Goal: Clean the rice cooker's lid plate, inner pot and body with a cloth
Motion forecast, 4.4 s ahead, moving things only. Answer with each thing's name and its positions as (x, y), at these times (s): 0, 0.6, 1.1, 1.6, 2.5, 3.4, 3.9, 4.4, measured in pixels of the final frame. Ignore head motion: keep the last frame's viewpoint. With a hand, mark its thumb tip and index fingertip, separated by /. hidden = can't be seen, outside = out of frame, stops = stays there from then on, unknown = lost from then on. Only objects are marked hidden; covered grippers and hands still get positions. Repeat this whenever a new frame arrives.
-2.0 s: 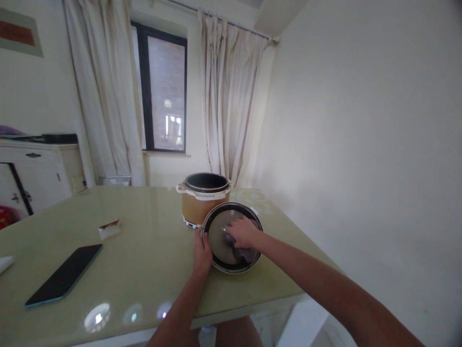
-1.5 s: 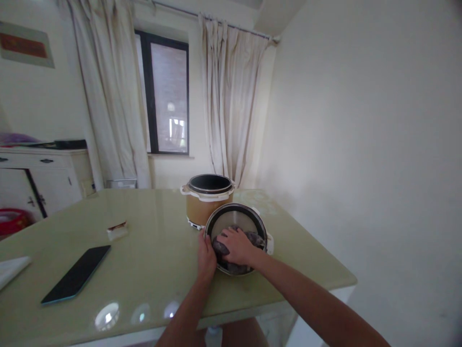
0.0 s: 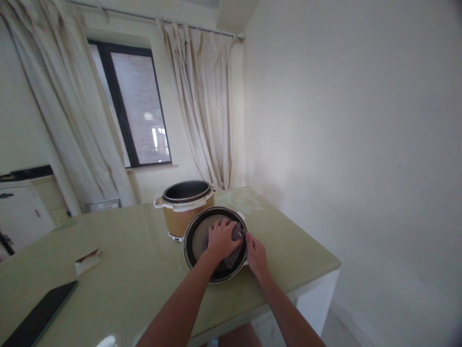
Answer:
round rice cooker lid with metal plate: (216, 244) (216, 245) (217, 244) (219, 245) (216, 243) (224, 244) (240, 230) hidden
gray cleaning cloth: (229, 246) (206, 255) (230, 252) (196, 258) (208, 258) (225, 257) (193, 261) (195, 261)
left hand: (238, 238)/(235, 226) (209, 250)/(217, 235) (241, 245)/(236, 236) (202, 248)/(210, 240) (206, 261)/(214, 247) (233, 261)/(231, 244) (186, 260)/(185, 248) (188, 261)/(187, 248)
right hand: (247, 233)/(240, 243) (247, 234)/(243, 247) (249, 236)/(244, 246) (247, 235)/(244, 249) (248, 236)/(244, 248) (258, 237)/(251, 245) (268, 231)/(262, 237) unknown

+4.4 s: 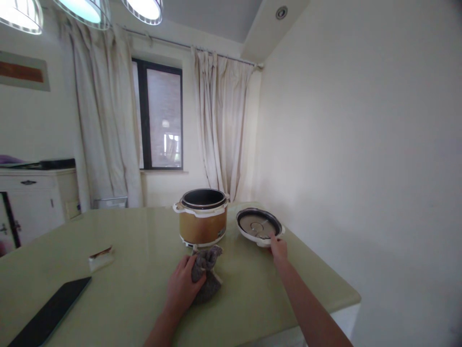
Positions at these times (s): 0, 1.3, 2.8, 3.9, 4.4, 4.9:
gray cleaning cloth: (206, 273) (224, 266) (264, 248) (225, 259) (221, 274) (226, 243)
inner pot with black interior: (204, 200) (206, 200) (218, 269) (227, 270) stops
left hand: (199, 271)/(199, 257) (217, 207)/(214, 201) (226, 301)/(227, 295) (232, 292)/(233, 292) (209, 251)/(211, 244) (204, 257)/(207, 235)

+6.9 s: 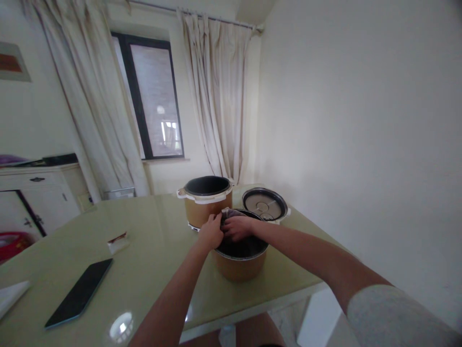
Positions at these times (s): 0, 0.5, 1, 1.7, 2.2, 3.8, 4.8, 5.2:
gray cleaning cloth: (232, 218) (255, 239) (255, 247) (255, 260) (247, 268) (243, 254) (254, 257) (250, 239)
inner pot with black interior: (240, 245) (241, 245) (243, 245) (245, 245) (244, 248) (242, 250) (245, 253) (245, 253)
left hand: (217, 229)/(221, 214) (216, 229)/(221, 213) (218, 226)/(223, 213) (219, 226)/(223, 213) (217, 228)/(225, 214) (218, 227)/(226, 214) (220, 224)/(223, 217) (223, 220)/(227, 222)
right hand: (232, 239)/(232, 244) (248, 241)/(248, 237) unknown

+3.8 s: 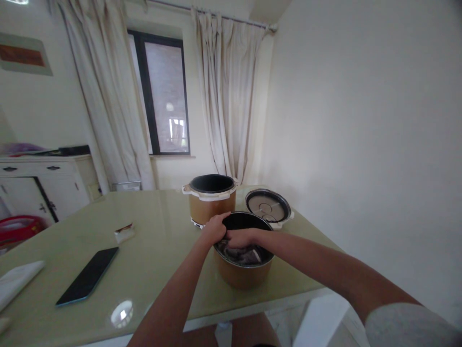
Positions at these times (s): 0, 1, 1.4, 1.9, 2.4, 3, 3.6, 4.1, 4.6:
gray cleaning cloth: (244, 253) (255, 256) (252, 238) hidden hidden (257, 259) (237, 223) (258, 247) (243, 254)
left hand: (221, 224)/(229, 212) (223, 222)/(226, 215) (227, 218)/(229, 220) (224, 222)/(228, 218) (227, 217)/(229, 221) (225, 218)/(228, 219) (227, 210)/(230, 219) (224, 219)/(228, 221) (225, 221)/(228, 220)
right hand: (226, 249)/(221, 250) (247, 256)/(244, 261) (245, 244)/(241, 240) unknown

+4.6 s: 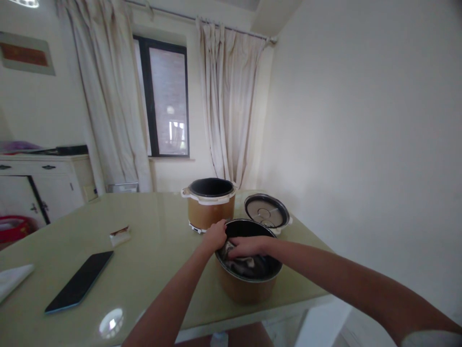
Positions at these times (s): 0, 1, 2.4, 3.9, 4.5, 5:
gray cleaning cloth: (241, 260) (228, 255) (209, 267) (223, 264) (219, 263) (234, 278)
inner pot with black interior: (248, 259) (228, 249) (232, 248) (239, 243) (241, 244) (233, 246)
left hand: (224, 226)/(227, 225) (220, 265)/(231, 251) (207, 273)/(213, 253) (226, 266)/(223, 248) (221, 260)/(220, 244) (234, 278)/(230, 259)
right hand: (229, 262)/(223, 252) (235, 266)/(242, 246) (245, 261)/(254, 240) (255, 234)/(253, 243) (256, 232)/(255, 245) (251, 233)/(252, 247)

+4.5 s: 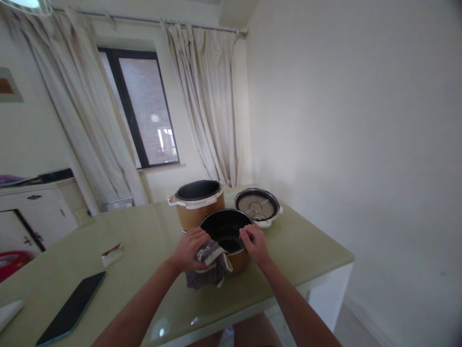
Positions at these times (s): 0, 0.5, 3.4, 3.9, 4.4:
gray cleaning cloth: (208, 265) (224, 277) (219, 245) hidden hidden
inner pot with black interior: (227, 242) (220, 245) (212, 249) stops
left hand: (210, 261)/(209, 246) (224, 276)/(219, 259) (225, 235)/(226, 236) unknown
right hand: (240, 228)/(242, 240) (236, 229)/(239, 244) (218, 265)/(227, 253) stops

